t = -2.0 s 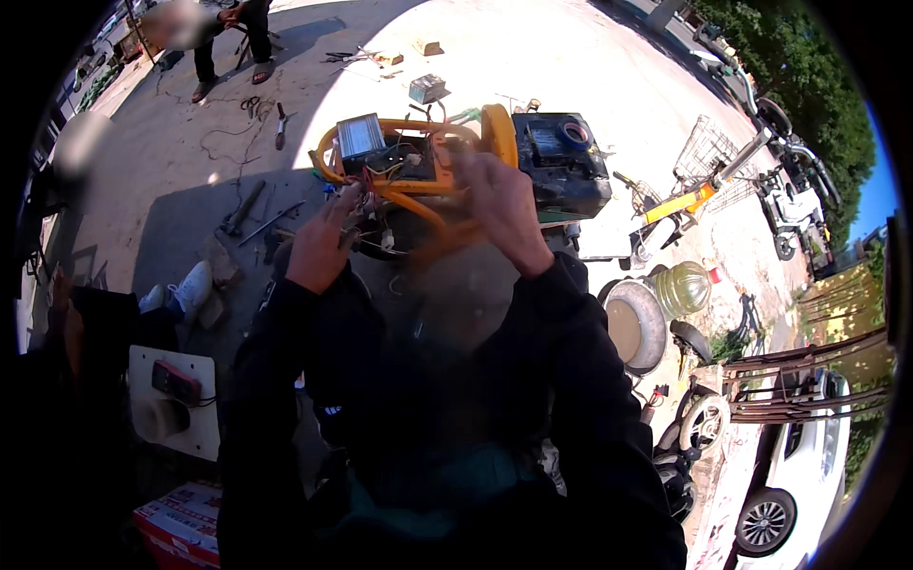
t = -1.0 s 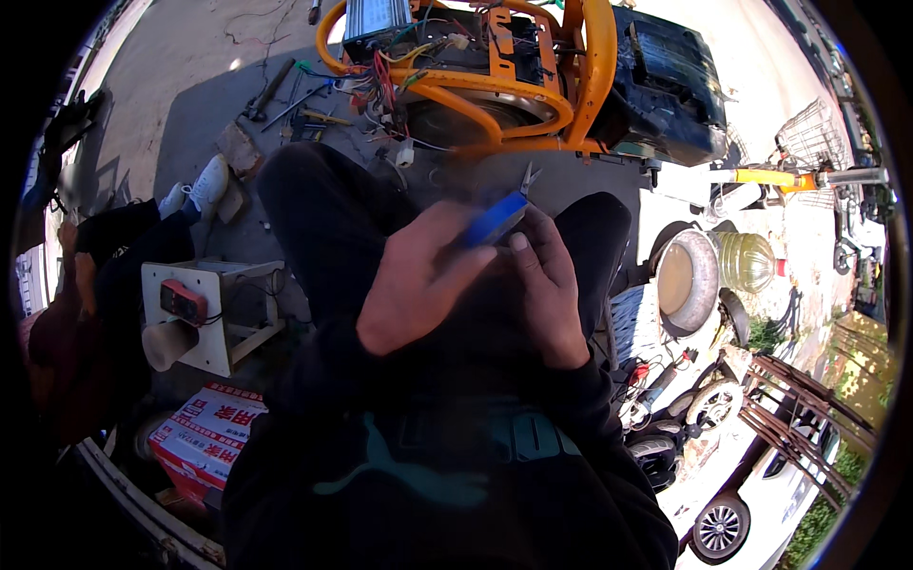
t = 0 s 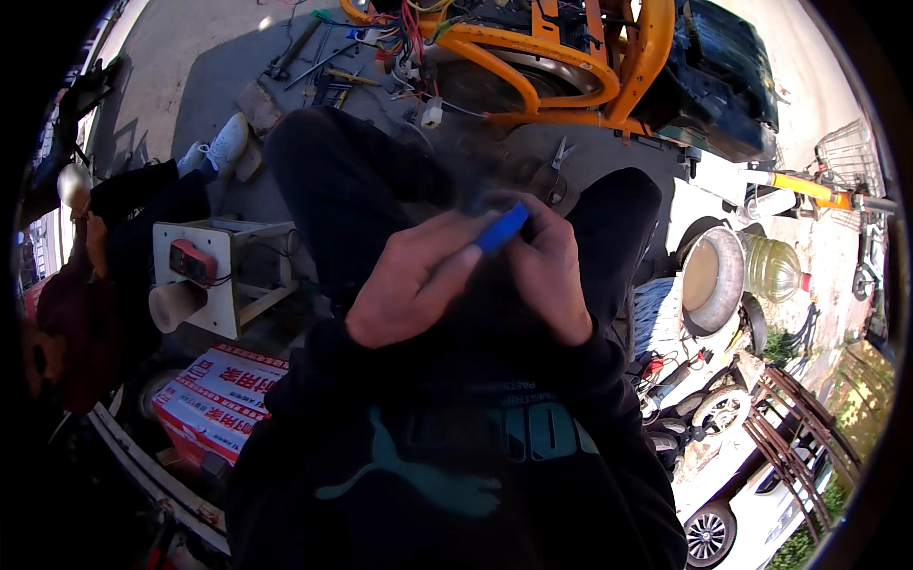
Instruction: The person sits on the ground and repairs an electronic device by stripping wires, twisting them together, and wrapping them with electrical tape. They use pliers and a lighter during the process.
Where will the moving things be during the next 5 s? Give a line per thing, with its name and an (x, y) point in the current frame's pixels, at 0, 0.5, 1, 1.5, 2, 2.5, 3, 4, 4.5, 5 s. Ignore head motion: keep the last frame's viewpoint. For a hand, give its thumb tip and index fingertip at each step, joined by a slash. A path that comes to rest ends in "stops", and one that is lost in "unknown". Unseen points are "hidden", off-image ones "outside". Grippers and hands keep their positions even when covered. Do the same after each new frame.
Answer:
blue electrical tape roll: (501, 228) (505, 246) (513, 255) (485, 260) (494, 258) (505, 265) (516, 249) (493, 264) (601, 142) (535, 85)
left hand: (471, 259)/(491, 226) (479, 266)/(491, 246) (482, 274)/(500, 244) (453, 253)/(470, 241) (453, 247)/(458, 235) (455, 252)/(459, 246) (464, 243)/(463, 222) (449, 227)/(447, 213) (539, 57)/(531, 11) (431, 25)/(441, 9)
right hand: (497, 229)/(488, 199) (494, 232)/(493, 206) (496, 228)/(496, 215) (481, 269)/(486, 223) (490, 279)/(489, 238) (498, 290)/(498, 258) (506, 280)/(512, 243) (503, 268)/(480, 242) (612, 112)/(599, 107) (535, 56)/(527, 47)

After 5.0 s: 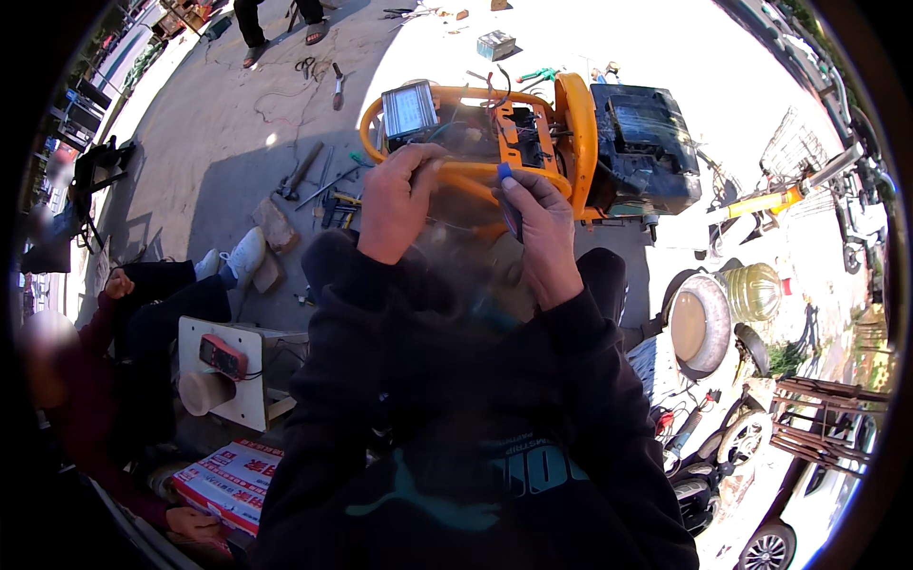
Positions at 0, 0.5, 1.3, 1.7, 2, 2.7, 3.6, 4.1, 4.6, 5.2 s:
blue electrical tape roll: (509, 204) (469, 170) (479, 173) (475, 136) (470, 139) (467, 144) (472, 171) (471, 150) (472, 131) (467, 131)
left hand: (433, 165)/(439, 152) (442, 156)/(453, 135) (448, 159)/(453, 149) (439, 160)/(439, 153) (436, 146)/(430, 137) (432, 147)/(434, 140) (441, 145)/(441, 138) (441, 153)/(442, 146) (438, 158)/(444, 150) (443, 160)/(445, 153)
right hand: (507, 182)/(500, 174) (465, 163)/(462, 154) (475, 176)/(464, 183) (502, 125)/(478, 124) (459, 167)/(473, 143) (493, 141)/(491, 119) (460, 197)/(498, 145) (473, 168)/(490, 132) (497, 125)/(488, 105) (478, 129)/(482, 103)

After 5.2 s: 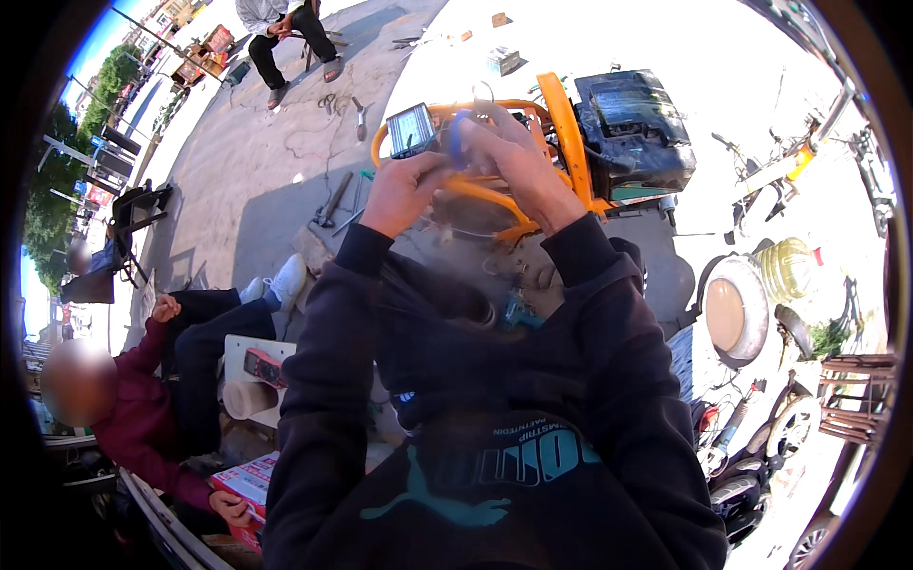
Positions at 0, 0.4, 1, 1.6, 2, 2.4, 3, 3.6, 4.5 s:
blue electrical tape roll: (459, 141) (457, 178) (466, 148) (482, 163) (474, 167) (463, 147) (466, 174) (475, 144) (457, 165)
left hand: (445, 171)/(448, 164) (451, 156)/(447, 151) (444, 156)/(442, 156) (477, 153)/(468, 151) (462, 170)/(460, 166) (445, 158)/(442, 154) (456, 160)/(455, 153) (455, 164)/(448, 154) (442, 149)/(440, 144)
right hand: (464, 137)/(471, 115) (449, 217)/(465, 163) (464, 172)/(474, 137) (480, 182)/(485, 160) (464, 140)/(468, 149) (465, 164)/(477, 131) (457, 192)/(465, 174) (479, 137)/(472, 142) (462, 181)/(462, 157)

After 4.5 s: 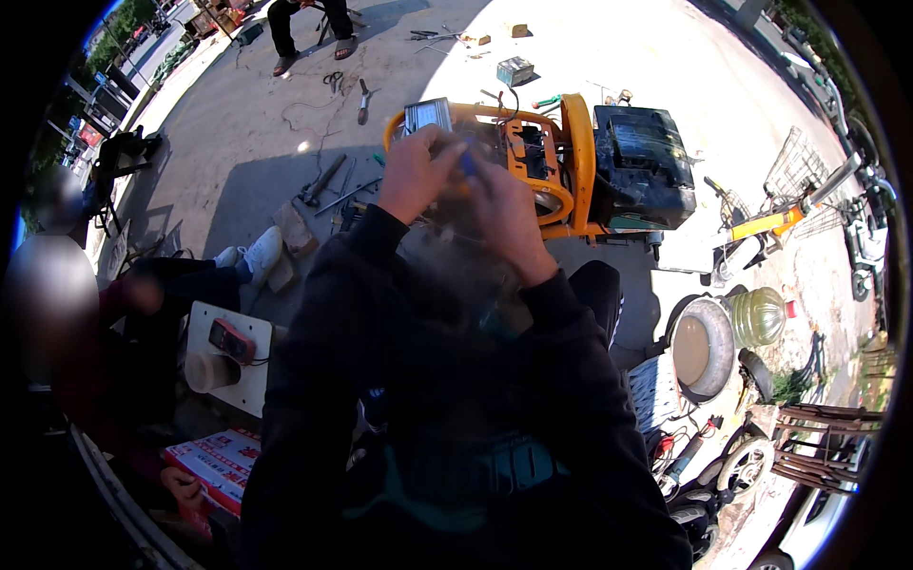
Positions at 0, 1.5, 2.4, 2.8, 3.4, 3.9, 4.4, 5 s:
blue electrical tape roll: (468, 165) (483, 181) (497, 175) (462, 158) (474, 176) (472, 172) (415, 308) (592, 182)
thin orange spliced wire: hidden (468, 171) (465, 177) (450, 160) hidden hidden hidden hidden
left hand: (455, 147)/(453, 141) (465, 168)/(470, 157) (463, 174)/(464, 164) (445, 162)/(449, 155) (450, 156)/(454, 146) (469, 153)/(474, 147) (452, 132)/(454, 127) (468, 179)/(454, 174)
right hand: (470, 183)/(474, 159) (494, 178)/(488, 196) (495, 161)/(495, 145) (466, 175)/(474, 142) (466, 182)/(484, 136) (474, 155)/(470, 157) (409, 275)/(397, 242) (635, 128)/(652, 115)

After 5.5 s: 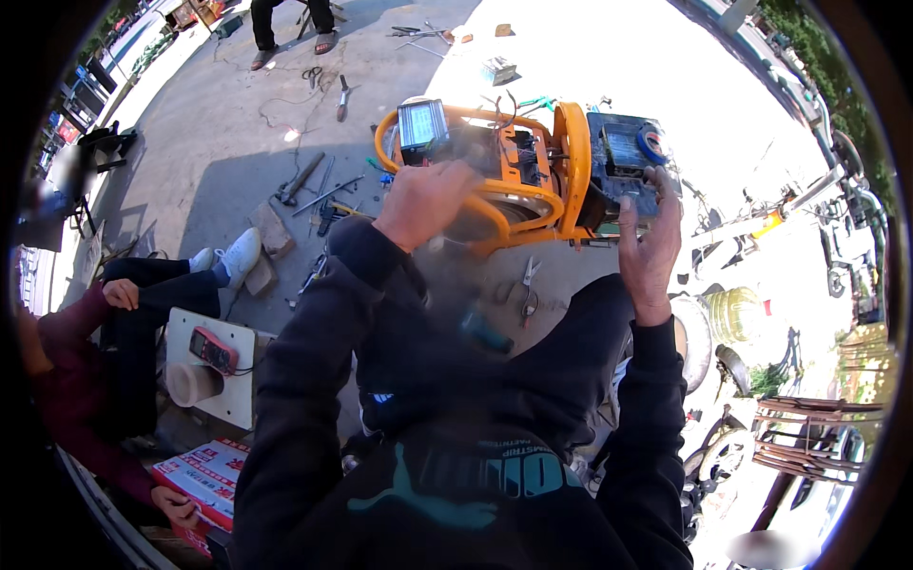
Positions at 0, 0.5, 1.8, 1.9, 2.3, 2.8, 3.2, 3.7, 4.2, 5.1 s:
thin orange spliced wire: hidden hidden (438, 196) (416, 179) (407, 174) (423, 178) (427, 168) hidden hidden hidden
dark wire with green connector: hidden hidden (472, 112) (472, 112) (472, 112) (480, 147) (482, 112) (494, 149) (495, 155) (486, 160)
left hand: (477, 186)/(470, 180) (466, 183)/(464, 172) (425, 202)/(439, 177) (405, 181)/(406, 166) (394, 174)/(398, 168) (418, 193)/(415, 178) (443, 197)/(445, 175) (463, 177)/(466, 159) (467, 183)/(470, 165) (468, 180)/(472, 168)
right hand: (628, 201)/(655, 171) (525, 234)/(538, 194) (471, 184)/(470, 227) (479, 182)/(472, 217) (429, 194)/(432, 180) (472, 159)/(474, 138) (476, 114)/(457, 108) (479, 166)/(466, 155) (482, 169)/(474, 163) (490, 162)/(483, 162)

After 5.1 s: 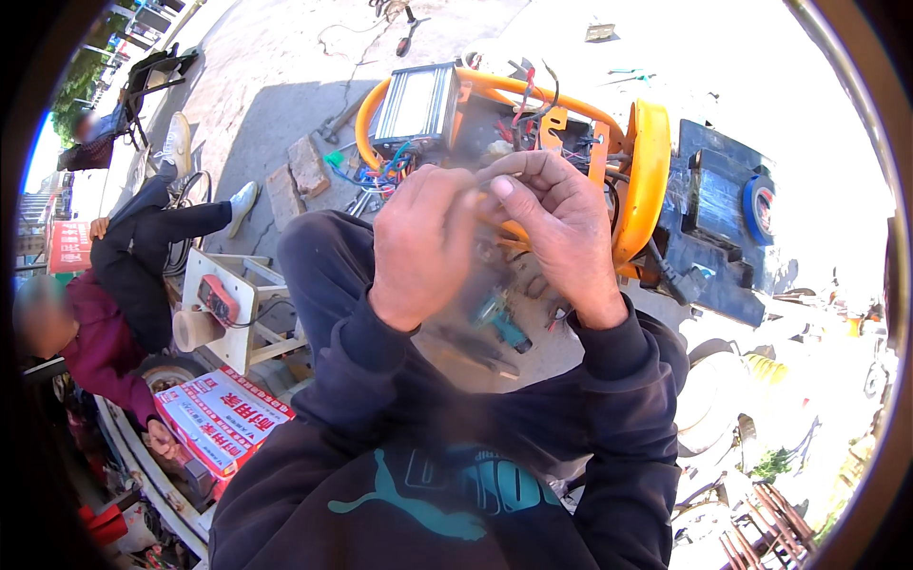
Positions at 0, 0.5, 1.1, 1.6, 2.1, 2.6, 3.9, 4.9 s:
dark wire with green connector: (482, 185) hidden hidden (502, 195) (489, 158) (467, 164) (466, 168) hidden
left hand: (467, 198)/(471, 183) (474, 199)/(477, 188) (479, 210)/(481, 202) (481, 208)/(484, 194) (473, 182)/(474, 172) (439, 185)/(441, 148) (449, 184)/(454, 156) (445, 204)/(450, 179)
right hand: (500, 179)/(494, 174) (490, 195)/(509, 203) (490, 215)/(507, 225) (528, 185)/(513, 199) (532, 142)/(500, 146) (501, 120)/(485, 118) (474, 182)/(480, 165) (503, 204)/(480, 174)

